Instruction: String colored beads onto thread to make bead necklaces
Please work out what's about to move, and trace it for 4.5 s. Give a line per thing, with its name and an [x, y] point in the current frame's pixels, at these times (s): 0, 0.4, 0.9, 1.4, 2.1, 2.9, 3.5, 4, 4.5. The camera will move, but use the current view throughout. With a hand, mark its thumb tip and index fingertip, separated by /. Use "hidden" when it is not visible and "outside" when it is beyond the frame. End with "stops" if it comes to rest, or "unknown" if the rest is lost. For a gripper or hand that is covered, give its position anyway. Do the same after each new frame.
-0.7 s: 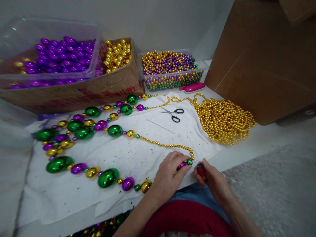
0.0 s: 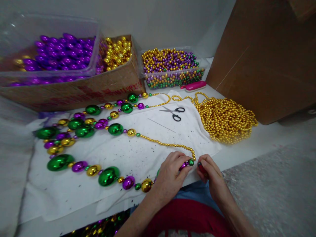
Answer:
green, purple and gold bead necklace: [118, 158] [119, 158] [118, 158] [118, 158] [118, 158] [101, 161] hidden hidden hidden
red lighter: [202, 169] [201, 169] [199, 168] [199, 168] [206, 163] [198, 133] [198, 133] [198, 133] hidden
left hand: [191, 166]/[194, 162] [191, 167]/[194, 162] [192, 167]/[195, 162] [192, 167]/[194, 162] [190, 167]/[193, 162] [153, 139]/[158, 137] unknown
right hand: [201, 161]/[200, 166] [201, 160]/[200, 167] [199, 162]/[198, 167] [198, 162]/[196, 165] [209, 156]/[204, 159] [166, 161]/[162, 147] unknown

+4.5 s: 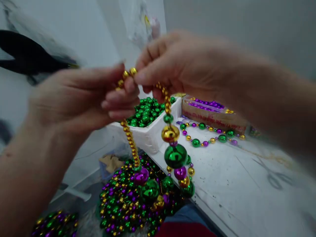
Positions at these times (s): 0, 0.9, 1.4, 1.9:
green, purple and gold bead necklace: [158, 155] [162, 185] [114, 172] [80, 162]
left hand: [114, 97]/[133, 98] [157, 153]/[161, 158] unknown
right hand: [150, 68]/[140, 85] [167, 158]/[165, 147] [199, 166]/[200, 165] [205, 173]/[206, 172]

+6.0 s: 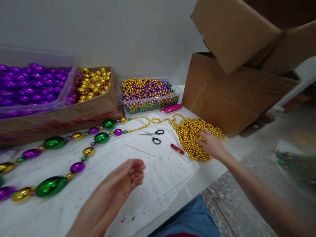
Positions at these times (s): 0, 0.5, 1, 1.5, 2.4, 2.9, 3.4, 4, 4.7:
short strand of small gold beads: hidden hidden hidden [189, 153] [212, 108] [153, 155] [152, 207] [162, 227] [159, 232]
right hand: [198, 135]/[198, 135] [236, 140]/[234, 146] unknown

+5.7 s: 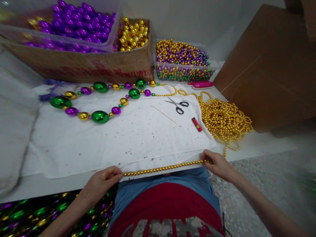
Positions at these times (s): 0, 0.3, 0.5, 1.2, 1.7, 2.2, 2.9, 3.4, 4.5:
short strand of small gold beads: [164, 169] [163, 169] [163, 170] [164, 174] [162, 168] [164, 170] [177, 139] [155, 135] [136, 139]
left hand: [124, 175]/[120, 180] [124, 175]/[121, 181] [124, 176]/[119, 182] [120, 182]/[119, 186] [123, 176]/[120, 181] [124, 173]/[118, 181] [183, 129]/[183, 135] [156, 134]/[155, 137] [163, 142]/[163, 147]
right hand: [206, 163]/[201, 162] [201, 164]/[201, 165] [202, 165]/[201, 166] [201, 169]/[200, 168] [201, 161]/[200, 164] [202, 160]/[203, 163] [184, 135]/[183, 138] [199, 122]/[198, 125] unknown

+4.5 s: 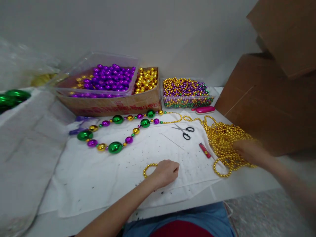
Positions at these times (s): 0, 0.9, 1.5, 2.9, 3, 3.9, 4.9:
short strand of small gold beads: [150, 169] [151, 172] [140, 162] [152, 175] [152, 174] [159, 169] [155, 177]
thin beading needle: hidden hidden hidden [163, 141] [162, 142] [166, 146] hidden
left hand: [175, 172]/[176, 177] [145, 160]/[146, 152] [151, 162]/[155, 164] [150, 156]/[150, 160] [150, 153]/[151, 156] [164, 148]/[164, 153] [161, 149]/[167, 153]

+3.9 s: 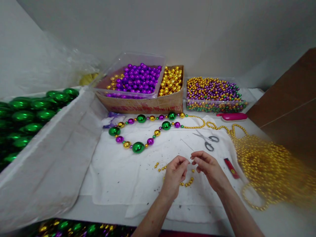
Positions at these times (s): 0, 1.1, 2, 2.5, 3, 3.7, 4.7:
short strand of small gold beads: [182, 184] [179, 194] [184, 186] [182, 189] [164, 181] [178, 177] [178, 179]
thin beading needle: [191, 159] hidden hidden [186, 170] [187, 171] [189, 172] [190, 174]
left hand: [189, 161]/[188, 165] [186, 163]/[192, 169] [183, 167]/[187, 166] [187, 174]/[185, 175] [188, 177]/[187, 177] [188, 172]/[191, 173] [190, 175]/[192, 178]
right hand: [196, 159]/[193, 156] [196, 170]/[191, 166] [187, 167]/[186, 173] [187, 170]/[187, 172] [188, 173]/[188, 169] [195, 176]/[189, 175] [193, 179]/[189, 178]

